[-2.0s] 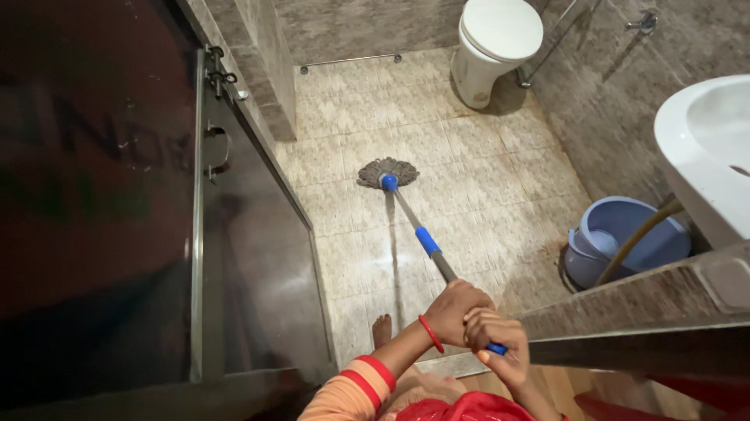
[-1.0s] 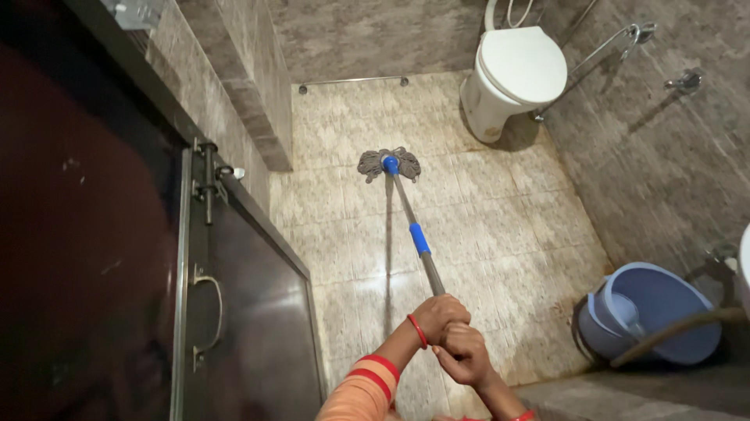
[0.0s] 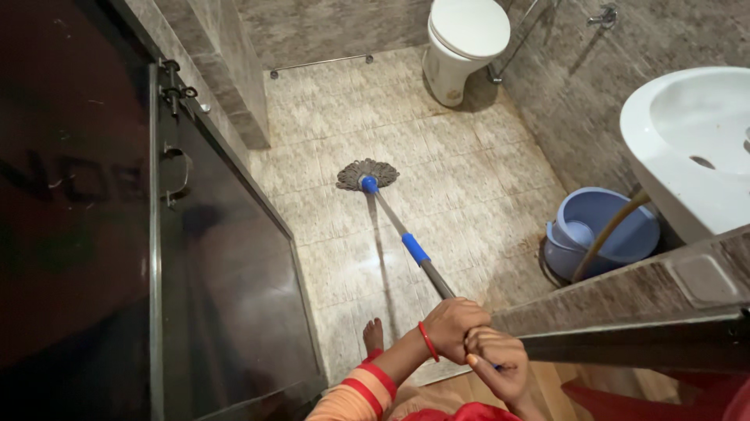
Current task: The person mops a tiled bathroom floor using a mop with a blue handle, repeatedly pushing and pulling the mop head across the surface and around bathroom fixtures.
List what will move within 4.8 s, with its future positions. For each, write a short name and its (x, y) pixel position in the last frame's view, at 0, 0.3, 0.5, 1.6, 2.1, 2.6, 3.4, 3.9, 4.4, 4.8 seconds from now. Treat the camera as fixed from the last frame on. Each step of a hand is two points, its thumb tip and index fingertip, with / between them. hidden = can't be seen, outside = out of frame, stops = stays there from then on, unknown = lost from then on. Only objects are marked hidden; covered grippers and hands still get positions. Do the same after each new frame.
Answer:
string mop with blue handle: (415, 248) (409, 220) (399, 194) (396, 211) (393, 222) (366, 162) (371, 202) (363, 197) (356, 142) (355, 158)
left hand: (479, 352)/(480, 329) (467, 324)/(465, 304) (453, 292)/(450, 277) (458, 301)/(454, 290) (445, 291)/(442, 284) (411, 222)/(400, 211) (423, 249)/(416, 241) (412, 250)/(405, 246) (391, 193)/(386, 193) (380, 214)/(383, 207)
right hand: (470, 356)/(486, 368) (455, 323)/(473, 334) (436, 289)/(452, 297) (441, 303)/(464, 309) (444, 330)/(468, 332) (394, 229)/(414, 232) (411, 287)/(414, 276) (382, 266)/(398, 264) (366, 200)/(381, 200) (370, 229)/(374, 223)

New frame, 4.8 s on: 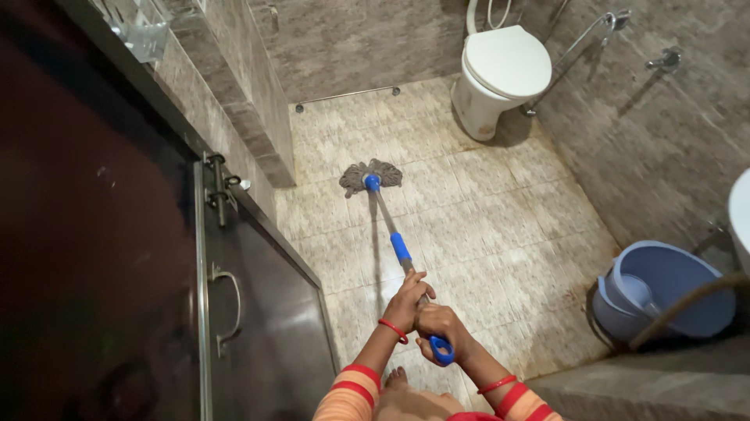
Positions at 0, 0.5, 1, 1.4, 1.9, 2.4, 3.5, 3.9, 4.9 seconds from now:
string mop with blue handle: (400, 247) (449, 355) (474, 390) (446, 290) (429, 252) (465, 359) (473, 257) (465, 238) (499, 362)
left hand: (426, 302)/(429, 295) (479, 409)/(482, 403) outside (482, 360)/(473, 353) (447, 315)/(446, 307) outside/(488, 416) (493, 325)/(493, 318) (482, 306)/(476, 298) outside
right hand: (424, 342)/(430, 336) outside outside (465, 413)/(479, 410) (433, 353)/(439, 350) outside (479, 356)/(495, 355) (466, 335)/(477, 331) outside

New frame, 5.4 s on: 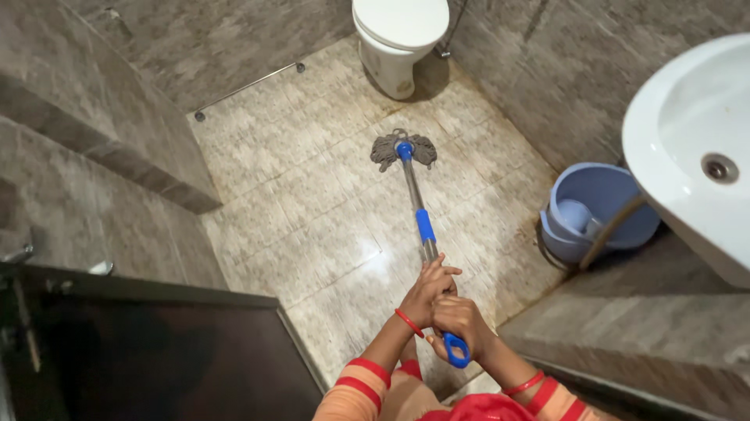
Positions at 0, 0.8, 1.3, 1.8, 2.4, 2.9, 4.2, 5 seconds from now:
string mop with blue handle: (424, 227) (441, 221) (496, 337) (496, 292) (461, 204) (476, 273) (485, 280) (506, 349)
left hand: (457, 300)/(449, 294) (462, 288)/(461, 284) (517, 406)/(515, 395) (520, 365)/(518, 354) (474, 275)/(472, 272) (498, 346)/(493, 342) (512, 363)/(525, 343) outside/(536, 407)
right hand: (433, 339)/(445, 332) (450, 323)/(457, 317) outside (507, 418)/(527, 416) (455, 306)/(466, 300) (484, 400)/(496, 397) (515, 420)/(529, 419) outside

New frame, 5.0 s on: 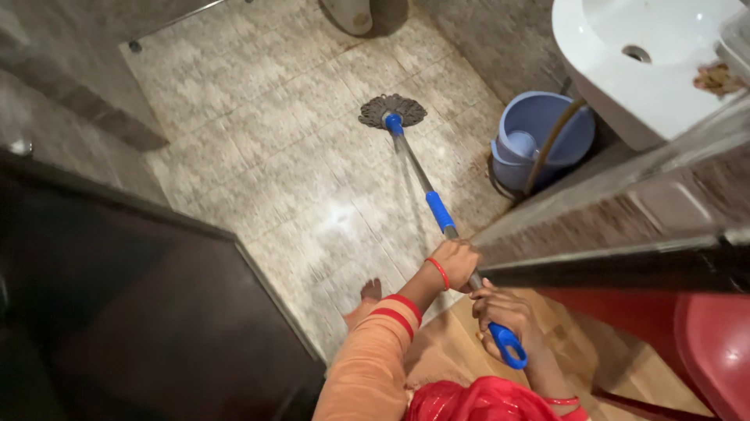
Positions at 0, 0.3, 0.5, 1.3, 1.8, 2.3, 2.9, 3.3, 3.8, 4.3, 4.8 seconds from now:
string mop with blue handle: (439, 210) (480, 299) (498, 333) (436, 241) (452, 318) outside outside (417, 384) outside outside outside
left hand: (468, 284)/(467, 268) (531, 372)/(524, 349) (561, 408)/(550, 384) (486, 314)/(480, 294) (503, 381)/(497, 366) outside outside (493, 418)/(481, 406) outside outside outside
right hand: (481, 332)/(487, 327) outside outside (496, 373)/(508, 370) outside outside outside outside outside outside outside

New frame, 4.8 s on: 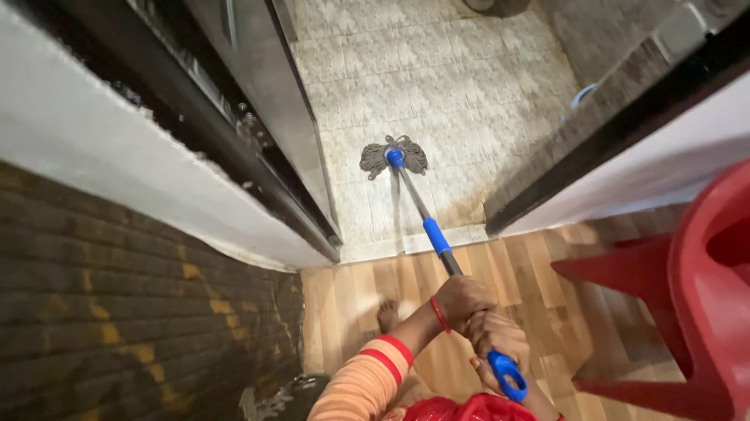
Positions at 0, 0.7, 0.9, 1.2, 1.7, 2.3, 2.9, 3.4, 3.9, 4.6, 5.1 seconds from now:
string mop with blue handle: (436, 236) (412, 180) (426, 210) (464, 273) (455, 252) (417, 160) (446, 203) (464, 176) (447, 101) (450, 100) (473, 64)
left hand: (488, 325)/(484, 312) (435, 249)/(436, 240) (449, 279)/(447, 271) (492, 340)/(490, 329) (475, 327)/(474, 322) (424, 235)/(424, 228) (463, 276)/(466, 268) (492, 256)/(492, 239) (467, 179)/(473, 164) (475, 177)/(478, 163) (513, 144)/(509, 134)
right hand: (470, 354)/(482, 349) (422, 287)/(428, 279) (438, 322)/(442, 314) (485, 394)/(495, 391) (471, 387)/(479, 381) (411, 262)/(415, 255) (451, 313)/(455, 305) (483, 277)/(489, 271) (458, 178)/(465, 168) (470, 174)/(475, 162) (507, 121)/(516, 126)

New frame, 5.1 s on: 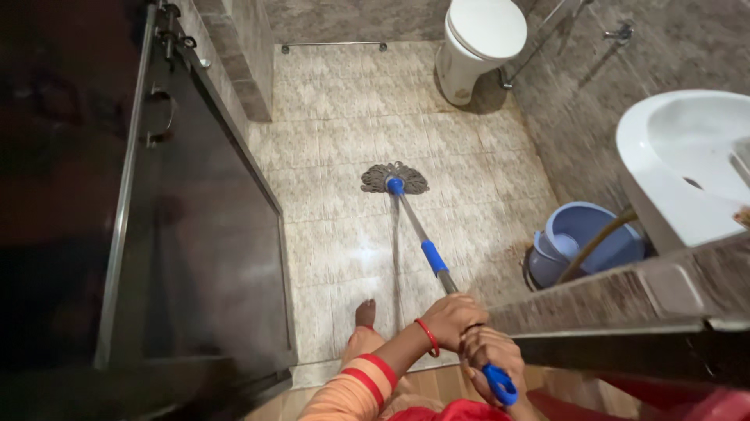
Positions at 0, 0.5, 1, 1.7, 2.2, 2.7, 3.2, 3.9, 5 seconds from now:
string mop with blue handle: (434, 257) (410, 166) (405, 157) (433, 288) (416, 239) (377, 163) (371, 235) (399, 370) (338, 348)
left hand: (478, 340)/(474, 326) (440, 238)/(438, 231) (434, 224)/(429, 221) (514, 386)/(506, 363) (487, 330)/(482, 315) (418, 236)/(413, 232) (423, 310)/(415, 304) outside outside
right hand: (467, 367)/(478, 366) (424, 235)/(434, 237) (417, 229)/(427, 227) outside/(535, 418) (478, 342)/(489, 343) (397, 236)/(407, 235) (402, 332)/(414, 331) outside outside

